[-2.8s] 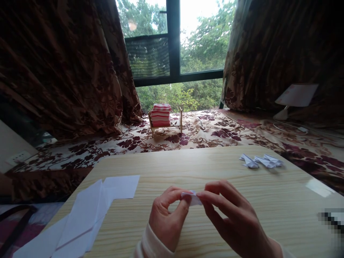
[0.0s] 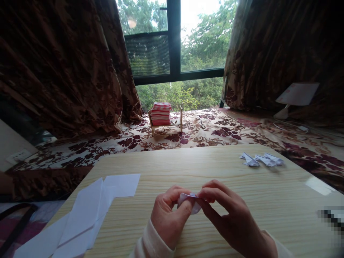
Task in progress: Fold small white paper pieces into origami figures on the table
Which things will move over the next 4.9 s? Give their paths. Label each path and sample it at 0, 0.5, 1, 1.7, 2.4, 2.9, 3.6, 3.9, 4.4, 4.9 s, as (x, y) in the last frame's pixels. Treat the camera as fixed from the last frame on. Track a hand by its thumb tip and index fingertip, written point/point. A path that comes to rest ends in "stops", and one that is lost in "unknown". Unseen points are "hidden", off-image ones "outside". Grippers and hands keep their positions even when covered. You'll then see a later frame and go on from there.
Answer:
white folded origami paper: (190, 201) (191, 207) (188, 208) (191, 204) (193, 206) (193, 205) (195, 208) (196, 204) (190, 192) (192, 190)
left hand: (194, 197)/(200, 202) (192, 195)/(196, 210) (187, 194)/(194, 203) (189, 190)/(197, 202) (191, 190)/(198, 199) (193, 194)/(197, 203) (190, 192)/(196, 202) (192, 194)/(195, 195) (186, 187)/(187, 190) (189, 190)/(192, 201)
right hand: (202, 201)/(198, 199) (201, 204)/(191, 199) (202, 202)/(187, 198) (196, 197)/(196, 201) (197, 193)/(197, 202) (197, 196)/(196, 202) (199, 192)/(203, 205) (201, 188)/(200, 198) (197, 202)/(187, 201) (199, 198)/(197, 205)

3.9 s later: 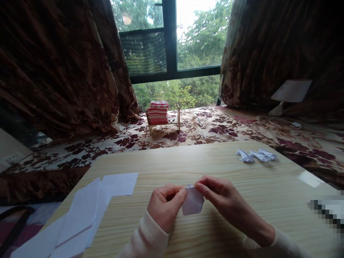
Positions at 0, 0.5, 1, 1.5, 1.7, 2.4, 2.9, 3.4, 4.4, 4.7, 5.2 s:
white folded origami paper: (192, 200) (186, 188) (189, 186) (191, 187) (191, 186) (190, 184) (186, 183) stops
left hand: (188, 190)/(191, 191) (182, 184)/(183, 186) (185, 186)/(188, 197) (190, 190)/(195, 199) (190, 190)/(196, 194) (189, 188)/(192, 192) (185, 186)/(184, 188) (186, 186)/(187, 188) (184, 187)/(187, 199) (185, 188)/(187, 204) (183, 188)/(188, 196)
right hand: (197, 184)/(196, 194) (193, 198)/(183, 197) (194, 193)/(193, 201) (196, 190)/(195, 196) (196, 188)/(198, 192) (194, 188)/(196, 193) (197, 184)/(196, 177) (197, 190)/(191, 192) (195, 196)/(190, 199) (195, 197)/(191, 199) (199, 192)/(191, 188)

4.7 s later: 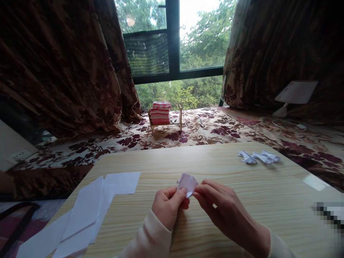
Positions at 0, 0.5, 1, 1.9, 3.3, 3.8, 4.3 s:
white folded origami paper: (188, 185) (187, 185) (190, 185) (191, 195) (188, 192) (192, 189) (195, 192)
left hand: (187, 187)/(189, 203) (185, 187)/(189, 196) (181, 177)/(189, 200) (192, 188)/(193, 194) (187, 185)/(188, 188) (184, 182)/(187, 201) (195, 196)/(190, 213)
right hand: (197, 197)/(193, 199) (201, 192)/(193, 188) (200, 187)/(198, 191) (195, 188)/(194, 198) (195, 189)/(202, 205) (198, 184)/(198, 195) (198, 184)/(195, 189)

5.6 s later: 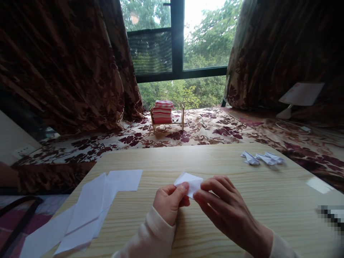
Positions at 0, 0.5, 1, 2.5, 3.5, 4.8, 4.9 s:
white folded origami paper: (190, 185) (193, 181) (189, 179) (194, 191) (193, 198) (194, 195) (194, 195)
left hand: (189, 182)/(189, 195) (197, 188)/(196, 201) (194, 187)/(195, 193) (192, 186)/(197, 186) (190, 188)/(196, 195) (186, 182)/(188, 188) (187, 182)/(189, 189)
right hand: (202, 198)/(195, 202) (202, 193)/(197, 194) (196, 186)/(196, 198) (203, 189)/(199, 186) (204, 196)/(191, 193) (201, 185)/(204, 200) (202, 186)/(204, 199)

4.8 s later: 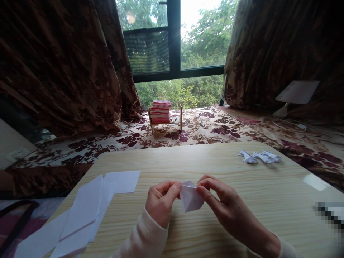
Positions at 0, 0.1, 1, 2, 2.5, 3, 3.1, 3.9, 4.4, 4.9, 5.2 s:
white folded origami paper: (191, 196) (191, 197) (191, 191) (187, 187) (192, 189) (195, 188) (195, 187) (191, 184) (192, 180) (193, 185) (197, 190)
left hand: (182, 183)/(185, 190) (184, 183)/(186, 190) (185, 184)/(186, 185) (184, 185)/(184, 193) (189, 189)/(191, 200) (193, 193)/(196, 207) (196, 194)/(198, 205) (190, 190)/(191, 203) (193, 189)/(195, 202) (197, 195)/(200, 209) (197, 198)/(199, 210)
right hand: (198, 186)/(201, 201) (198, 187)/(201, 200) (201, 183)/(200, 195) (194, 200)/(186, 201) (198, 195)/(197, 201) (201, 191)/(204, 203) (201, 191)/(203, 202) (199, 187)/(199, 195) (194, 183)/(190, 190) (198, 183)/(199, 199) (208, 175)/(204, 183)

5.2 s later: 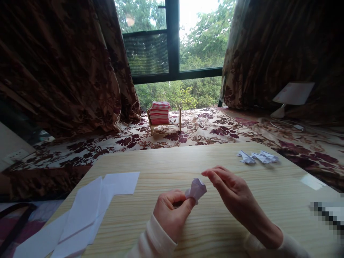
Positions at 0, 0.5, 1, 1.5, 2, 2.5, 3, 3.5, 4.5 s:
white folded origami paper: (196, 191) (197, 194) (199, 200) (197, 198) (188, 192) (184, 190) (262, 175) (278, 168) (267, 177)
left hand: (196, 199)/(198, 210) (190, 194)/(191, 203) (191, 196)/(192, 208) (187, 188)/(187, 195) (188, 190)/(190, 193) (181, 184)/(179, 201) (181, 181)/(181, 183) (190, 187)/(190, 191) (152, 190)/(158, 187)
right hand: (206, 176)/(202, 184) (200, 186)/(194, 179) (194, 194)/(201, 208) (195, 189)/(201, 203) (195, 188)/(195, 199) (198, 199)/(192, 200) (276, 187)/(269, 188) (287, 175)/(284, 177) unknown

